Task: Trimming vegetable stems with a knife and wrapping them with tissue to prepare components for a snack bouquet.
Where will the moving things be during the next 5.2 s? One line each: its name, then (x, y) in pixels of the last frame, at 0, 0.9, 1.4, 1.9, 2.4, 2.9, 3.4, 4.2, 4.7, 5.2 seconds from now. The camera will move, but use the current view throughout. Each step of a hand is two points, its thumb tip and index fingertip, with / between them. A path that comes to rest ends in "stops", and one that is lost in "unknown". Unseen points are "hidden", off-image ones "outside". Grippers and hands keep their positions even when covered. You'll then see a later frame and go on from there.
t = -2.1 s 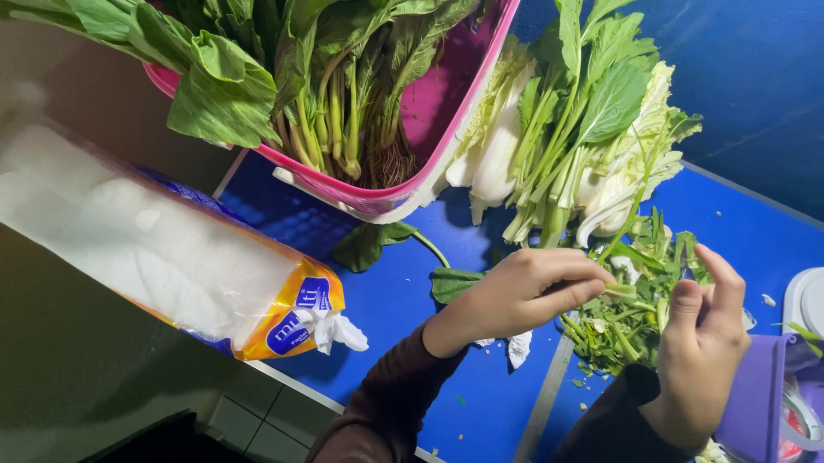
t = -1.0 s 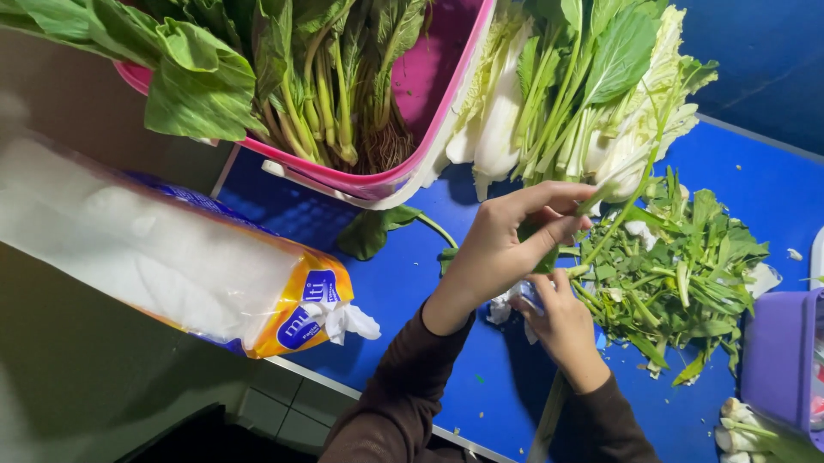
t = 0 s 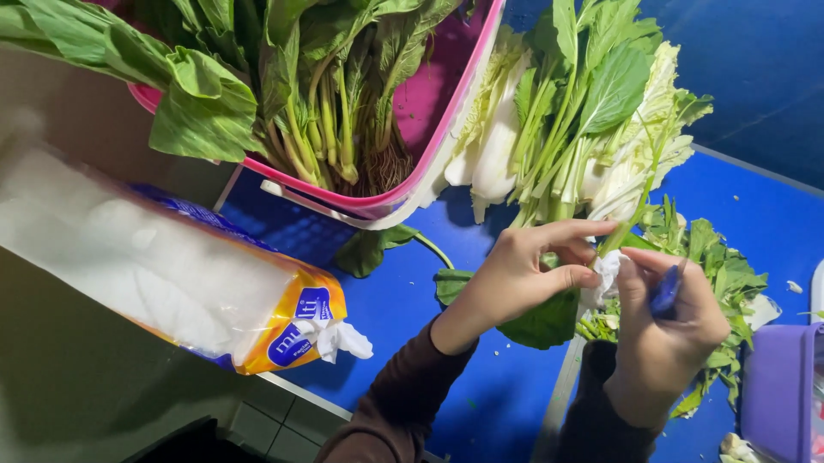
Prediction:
blue utility knife: (667, 289) (677, 292) (668, 290) (684, 309) (652, 309) (670, 304) (682, 311) (662, 286) (676, 289) (709, 287)
crumpled white tissue: (603, 278) (609, 277) (616, 267) (644, 273) (631, 269) (648, 276) (636, 288) (626, 271) (618, 287) (637, 282)
green leaf with stalk: (547, 311) (564, 311) (563, 318) (564, 322) (562, 328) (560, 338) (551, 347) (526, 329) stops
left hand: (595, 280)/(612, 224) (578, 286)/(629, 244) (596, 274)/(619, 231) (608, 278)/(626, 242) (607, 282)/(634, 253) (605, 295)/(634, 272) (601, 308)/(638, 276) (575, 290)/(615, 266) (577, 292)/(618, 271) (576, 277)/(615, 256)
right hand: (628, 255)/(632, 255) (631, 259)/(640, 269) (625, 256)/(637, 260) (654, 256)/(657, 265) (613, 267)/(618, 273) (667, 255)/(650, 264) (670, 264)/(656, 271) (665, 238)/(646, 252) (631, 263)/(643, 254) (679, 248)/(684, 251)

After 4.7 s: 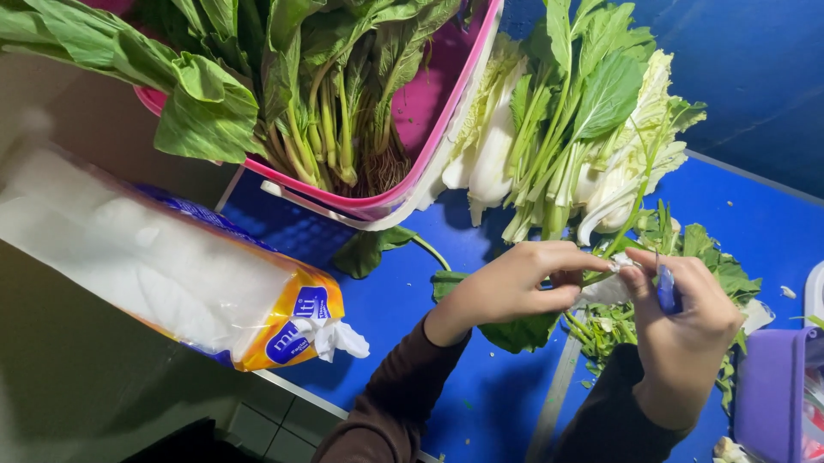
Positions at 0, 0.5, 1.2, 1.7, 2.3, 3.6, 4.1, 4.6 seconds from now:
blue utility knife: (666, 288) (698, 287) (679, 283) (666, 282) (649, 292) (631, 209) (567, 299) (668, 283)
crumpled white tissue: (608, 286) (625, 280) (598, 287) (591, 293) (568, 311) stops
green leaf with stalk: (524, 327) (521, 322) (520, 317) (518, 315) (568, 270) (625, 85) stops
broad green leaf with stalk: (445, 284) (445, 284) (445, 284) (445, 284) (445, 284) (445, 284) (477, 287) (588, 187)
left hand: (570, 292)/(610, 271) (569, 277)/(607, 257) (566, 285)/(608, 259) (565, 283)/(608, 259) (569, 278)/(594, 241) (465, 194)/(474, 171) (464, 205)/(475, 181) (564, 233)/(552, 196)
right hand: (622, 263)/(634, 254) (669, 248)/(675, 251) (640, 252)/(651, 262) (630, 257)/(647, 272) (604, 274)/(603, 275) (598, 196)/(602, 184) (525, 290)/(521, 275) (622, 256)/(652, 265)

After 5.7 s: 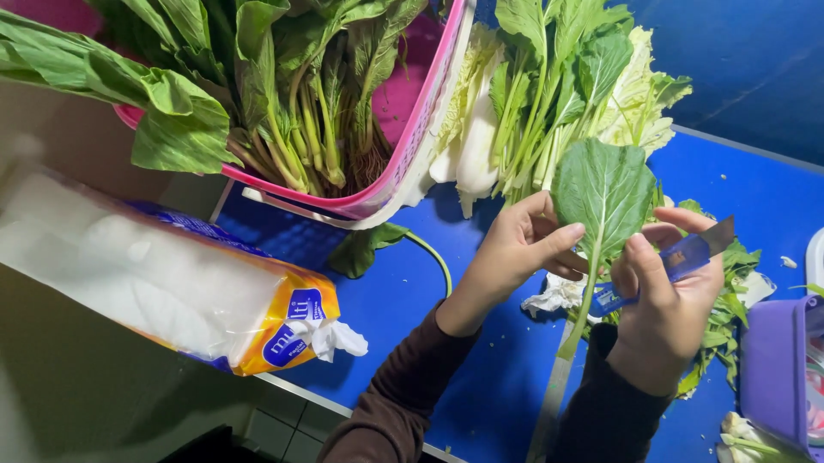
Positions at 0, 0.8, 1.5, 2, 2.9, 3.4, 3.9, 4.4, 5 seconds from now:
blue utility knife: (669, 264) (662, 271) (645, 264) (585, 266) (573, 280) (601, 280) (659, 279) (639, 287) (599, 297)
crumpled white tissue: (560, 295) (560, 295) (560, 295) (560, 295) (544, 292) (553, 274) (581, 258) (577, 270) (565, 257)
broad green leaf with stalk: (603, 203) (599, 173) (562, 186) (497, 151) (429, 134) (407, 143) (397, 148) (418, 166) (423, 180)
left hand: (583, 232)/(558, 238) (569, 225)/(534, 223) (558, 225)/(539, 199) (520, 190)/(496, 178) (524, 195)/(535, 192) (527, 202)/(524, 182) (531, 203)/(508, 168) (548, 220)/(551, 186) (550, 225)/(565, 223)
right hand: (637, 237)/(662, 217) (622, 234)/(666, 224) (608, 237)/(632, 217) (540, 260)/(567, 200) (547, 284)/(563, 269) (569, 275)/(575, 262) (619, 255)/(633, 287) (588, 264)/(604, 256) (573, 253)/(571, 246)

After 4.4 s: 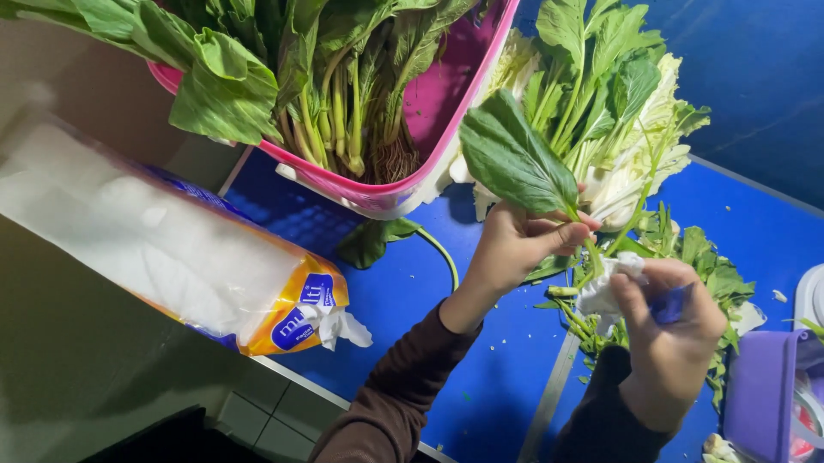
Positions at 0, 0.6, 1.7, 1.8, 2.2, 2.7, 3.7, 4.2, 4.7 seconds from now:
blue utility knife: (668, 305) (628, 311) (614, 321) (609, 320) (620, 330) (628, 338) (689, 326) (695, 313) (645, 309)
crumpled white tissue: (608, 283) (599, 269) (601, 272) (598, 273) (609, 285) (594, 305) (623, 312) (628, 306) (610, 312)
broad green leaf with stalk: (520, 161) (521, 175) (477, 162) (473, 152) (465, 157) (459, 162) (488, 174) (515, 163) (512, 164)
left hand: (586, 231)/(587, 198) (587, 236)/(601, 236) (563, 214)/(597, 236) (560, 211)/(584, 226) (553, 208)/(572, 218) (553, 209)/(592, 229) (579, 217)/(605, 248) (614, 258)/(607, 223) (613, 251)/(599, 266)
right hand: (618, 278)/(635, 272) (606, 266)/(605, 258) (600, 282)/(598, 261) (615, 292)/(594, 263) (631, 308)/(609, 270) (613, 300)/(605, 274) (641, 290)/(657, 290) (646, 270)/(656, 275) (611, 275)/(617, 276)

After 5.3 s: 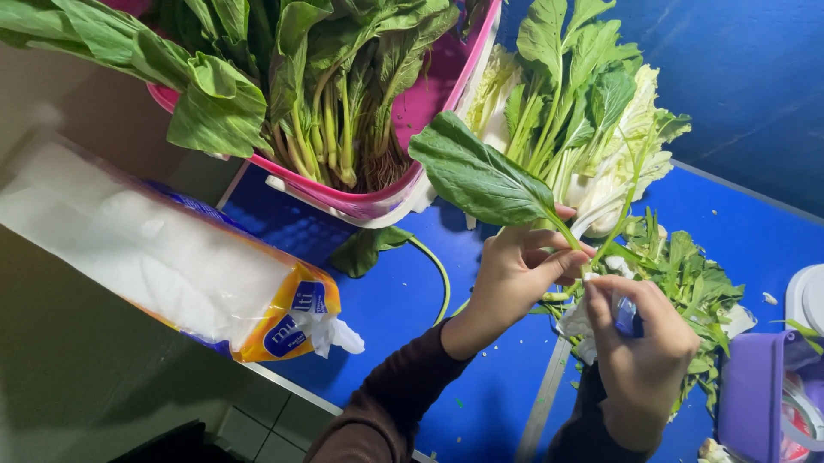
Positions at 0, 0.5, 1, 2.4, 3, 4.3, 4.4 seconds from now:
blue utility knife: (626, 313) (622, 307) (630, 309) (648, 309) (652, 312) (658, 316) (666, 310)
crumpled white tissue: (583, 319) (581, 318) (585, 313) (594, 318) (594, 318) (595, 320) (604, 320)
broad green leaf with stalk: (484, 175) (480, 166) (482, 173) (478, 203) (475, 215) (469, 241) (460, 238)
left hand: (583, 255)/(584, 253) (580, 252)/(576, 251) (586, 255)/(588, 245) (603, 264)/(604, 272) (609, 272)/(582, 251) (612, 278)/(613, 266) (607, 277)/(603, 264)
right hand: (587, 286)/(596, 284) (586, 284)/(592, 287) (597, 278)/(605, 279) (618, 282)/(626, 289) (621, 283)/(630, 290) (626, 284)/(633, 289) (638, 279)/(645, 281)

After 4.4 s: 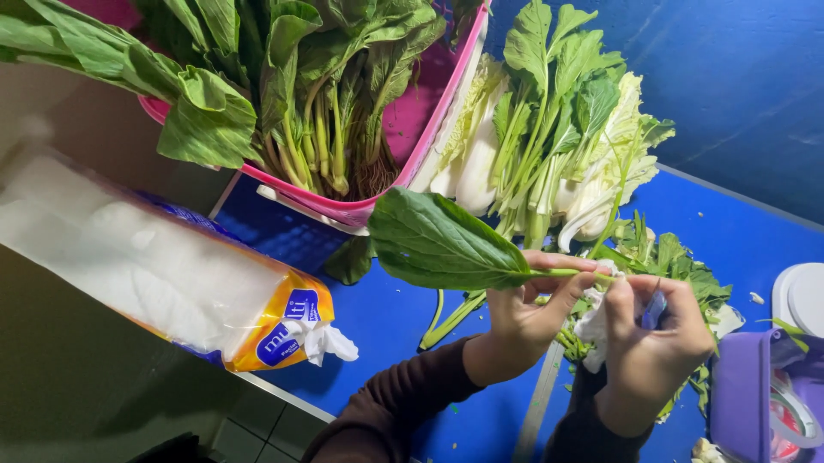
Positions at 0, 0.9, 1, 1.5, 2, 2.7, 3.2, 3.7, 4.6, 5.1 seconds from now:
blue utility knife: (653, 310) (691, 324) (696, 330) (720, 351) (764, 347) (802, 416) (631, 348) (504, 385) (481, 381) (500, 363)
crumpled white tissue: (595, 322) (562, 324) stops
broad green leaf with stalk: (451, 243) (534, 124) (554, 120) (588, 88) stops
bare green stem piece: (451, 322) (451, 322) (451, 322) (451, 322) (451, 322) (451, 322) (487, 314) (455, 318) (445, 345) (434, 432)
left hand: (593, 278)/(589, 266) (537, 229)/(537, 203) (535, 221)/(536, 201) (559, 163)/(548, 121) (543, 260)/(537, 241) (469, 322)/(465, 311) (475, 319)/(469, 313) (469, 338)/(468, 324) (464, 319)/(463, 317) (478, 371)/(477, 374)
right hand: (625, 280)/(632, 282) (659, 294)/(678, 268) (667, 300)/(681, 274) (687, 318)/(703, 288) (735, 328)/(757, 319) (686, 460)/(654, 402) (648, 322)/(653, 313) (510, 355)/(510, 354) (453, 383)/(462, 359) (470, 362)/(483, 358)

